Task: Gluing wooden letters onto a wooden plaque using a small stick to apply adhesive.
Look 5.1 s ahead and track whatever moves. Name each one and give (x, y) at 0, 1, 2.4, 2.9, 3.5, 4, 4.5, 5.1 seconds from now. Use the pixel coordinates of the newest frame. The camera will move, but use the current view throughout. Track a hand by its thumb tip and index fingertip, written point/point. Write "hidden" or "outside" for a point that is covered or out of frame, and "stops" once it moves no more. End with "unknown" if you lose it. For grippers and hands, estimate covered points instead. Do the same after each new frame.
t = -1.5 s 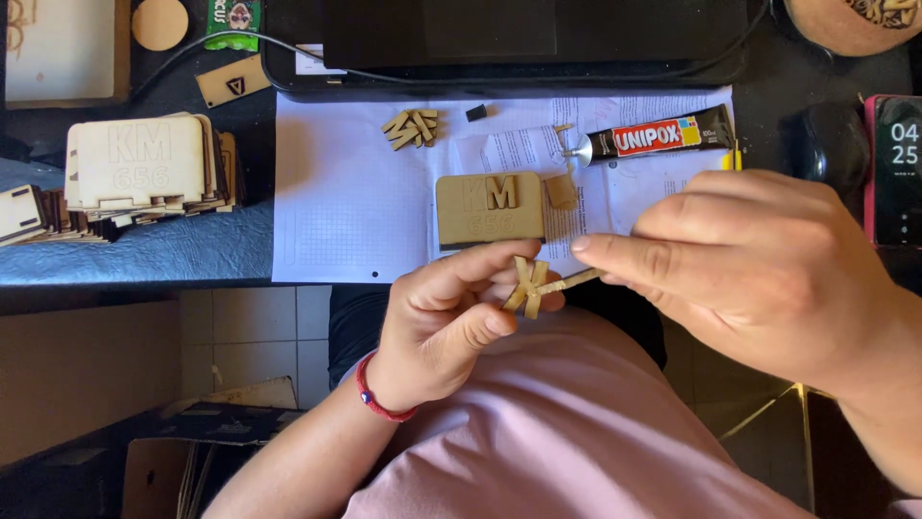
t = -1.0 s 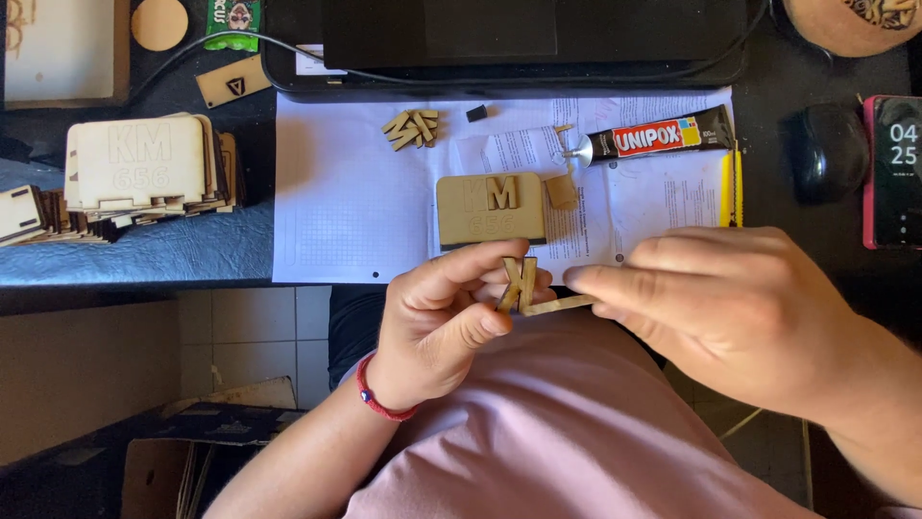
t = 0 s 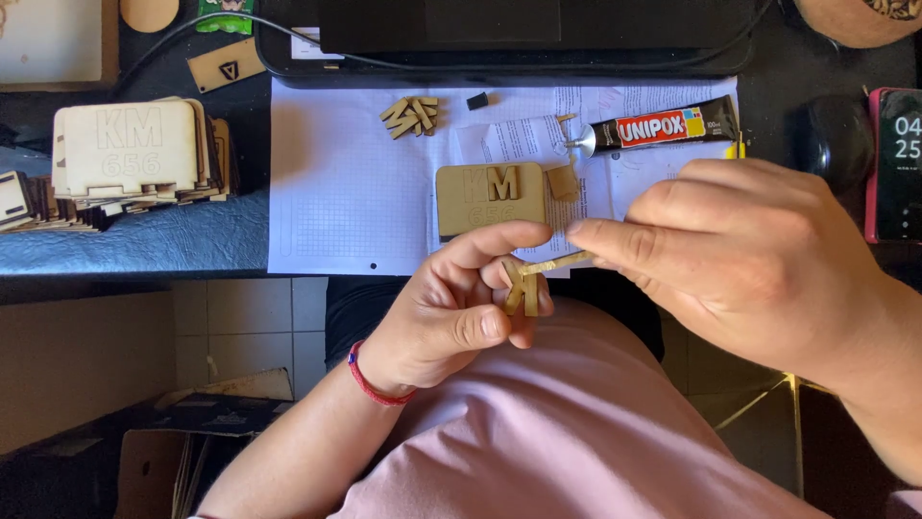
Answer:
wooden letter K: (521, 290) (543, 318) (556, 331) (562, 326) (553, 319) (519, 291) (518, 306) (465, 190)
thin wooden glue stick: (559, 262) (586, 263) (590, 296) (593, 246) (596, 192) (600, 281) (618, 296) (611, 212)
left hand: (501, 323)/(541, 232) (507, 337)/(559, 295) (520, 350)/(570, 307) (523, 347)/(572, 310) (519, 345)/(564, 297) (500, 324)/(532, 236) (504, 338)/(537, 241) (480, 218)/(468, 178)
right hand: (596, 237)/(581, 232) (624, 232)/(603, 229) (626, 237)/(598, 249) unknown

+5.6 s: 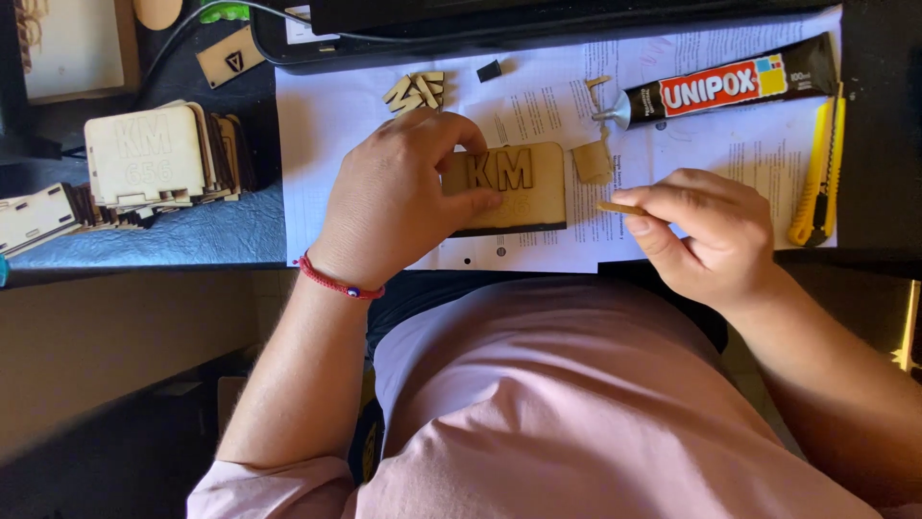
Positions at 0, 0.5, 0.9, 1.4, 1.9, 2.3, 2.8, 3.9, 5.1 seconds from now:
wooden letter K: (480, 172) (480, 166) (474, 160) (464, 143) (460, 140) (465, 142) stops
thin wooden glue stick: (625, 209) (626, 207) (524, 257) (511, 227) (537, 246) (515, 240) (516, 240) (552, 217) (506, 236)
left hand: (492, 199)/(474, 159) (495, 199)/(477, 150) (492, 190)/(476, 141) (410, 179)/(411, 156) (427, 174)/(430, 162) (466, 165)/(459, 131) (470, 165)/(461, 132) (476, 145)/(471, 140) (471, 134)/(472, 140)
right hand: (630, 218)/(623, 198) (628, 211)/(621, 192) (547, 222)/(544, 232) (531, 194)/(529, 207) (551, 214)/(548, 222) (534, 209)/(531, 211) (539, 208)/(536, 214) (558, 189)/(559, 206) (515, 211)/(534, 211)

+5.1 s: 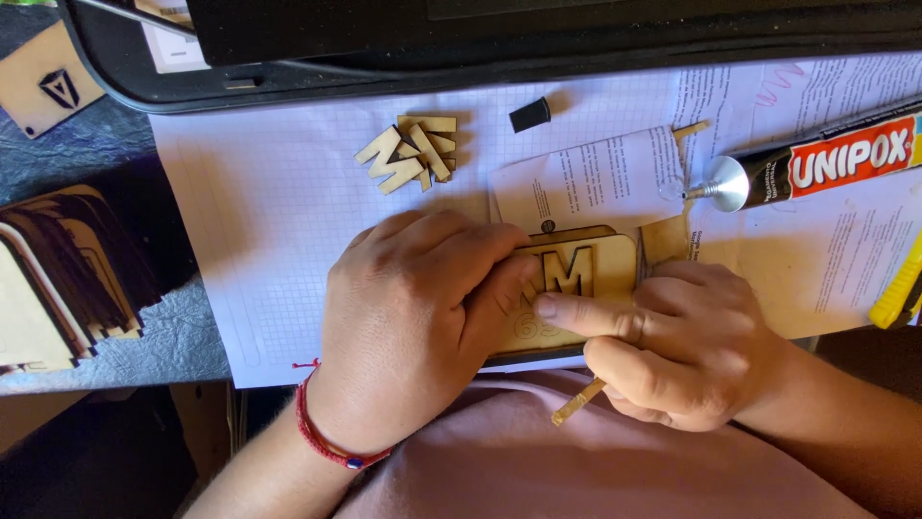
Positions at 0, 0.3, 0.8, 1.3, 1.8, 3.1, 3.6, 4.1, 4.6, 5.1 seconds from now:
thin wooden glue stick: (579, 401) (577, 400) (582, 400) (639, 431) (639, 426) (584, 418) (586, 412) (587, 412) (588, 413) (579, 406)
left hand: (525, 253)/(520, 250) (525, 254)/(521, 246) (524, 258)/(518, 245) (525, 310)/(546, 229) (521, 295)/(546, 251) (496, 290)/(522, 265) (521, 327)/(508, 249) (507, 321)/(507, 261) (517, 310)/(515, 263) (514, 310)/(510, 261)
right hand: (595, 371)/(610, 349) (582, 390)/(612, 348) (610, 356)/(609, 346) (673, 419)/(649, 368) (677, 408)/(647, 364) (611, 393)/(611, 363) (620, 382)/(615, 358) (620, 379)/(607, 357) (612, 361)/(610, 357) (607, 362)/(607, 354)

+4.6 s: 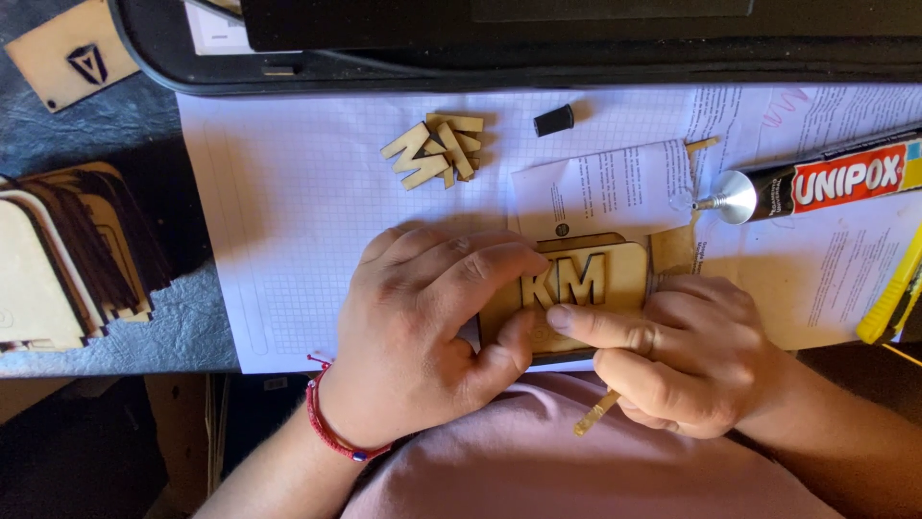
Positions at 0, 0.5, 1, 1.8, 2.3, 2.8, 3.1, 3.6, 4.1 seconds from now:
thin wooden glue stick: (598, 411) (588, 405) (588, 407) (597, 409) (767, 354) (730, 287) (742, 258) (727, 255) (784, 258)
engraved wooden plaque with raised M: (562, 300) (560, 298) (562, 302) (563, 300) (578, 317) (577, 318) (576, 314) (573, 310) (569, 305)
left hand: (534, 307)/(534, 260) (531, 307)/(529, 259) (536, 309)/(542, 268) (533, 309)/(524, 270) (563, 390)/(539, 259) (571, 384)/(583, 275) (557, 386)/(574, 260) (562, 394)/(552, 253) (522, 396)/(500, 240)
right hand: (623, 360)/(618, 358) (617, 362)/(615, 355) (619, 362)/(616, 359) (631, 361)/(622, 361) (765, 335)/(722, 334) (775, 311)/(753, 289) (773, 270)/(773, 253) (749, 266)/(748, 254) outside

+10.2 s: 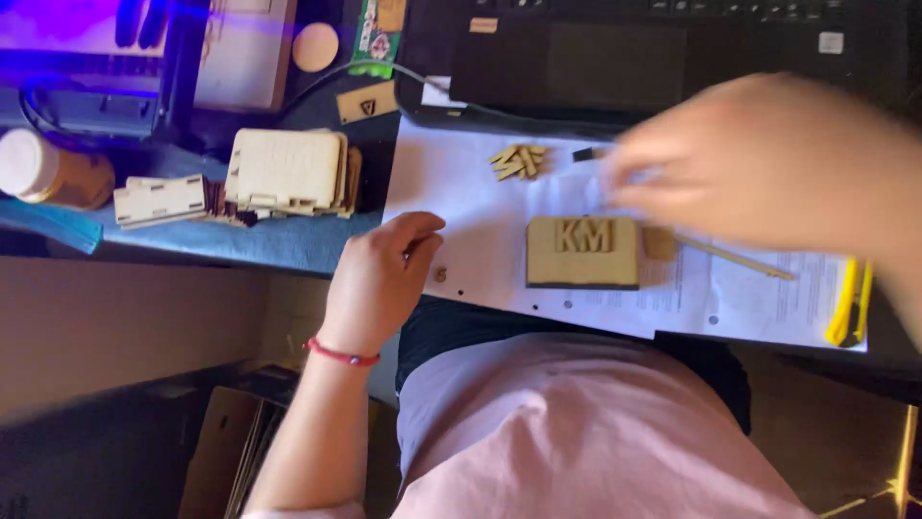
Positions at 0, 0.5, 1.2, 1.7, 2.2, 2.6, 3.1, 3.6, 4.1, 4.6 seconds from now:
thin wooden glue stick: (732, 257) hidden hidden (713, 251) (688, 234) (670, 224) (700, 221) (696, 214) (686, 226) (683, 231)
small wooden digit 5: (439, 274) (439, 274) (439, 274) (439, 274) (439, 274) (439, 274) (439, 274) (463, 254) hidden hidden
left hand: (429, 240)/(439, 229) (420, 262)/(422, 255) (447, 251)/(441, 238) (467, 243)/(469, 235) (454, 249)/(459, 245) (447, 259)/(447, 250) (458, 261)/(454, 239) (461, 259)/(464, 239) (458, 256)/(459, 246) (459, 262)/(461, 246)
right hand: (625, 187)/(629, 198) (457, 210)/(475, 224) (570, 203)/(540, 178) (750, 256)/(743, 239) (709, 243)/(710, 246) (690, 239)/(689, 241) (718, 231)/(715, 233) (720, 237)/(708, 213) (709, 250)/(696, 229) (717, 247)/(693, 231)

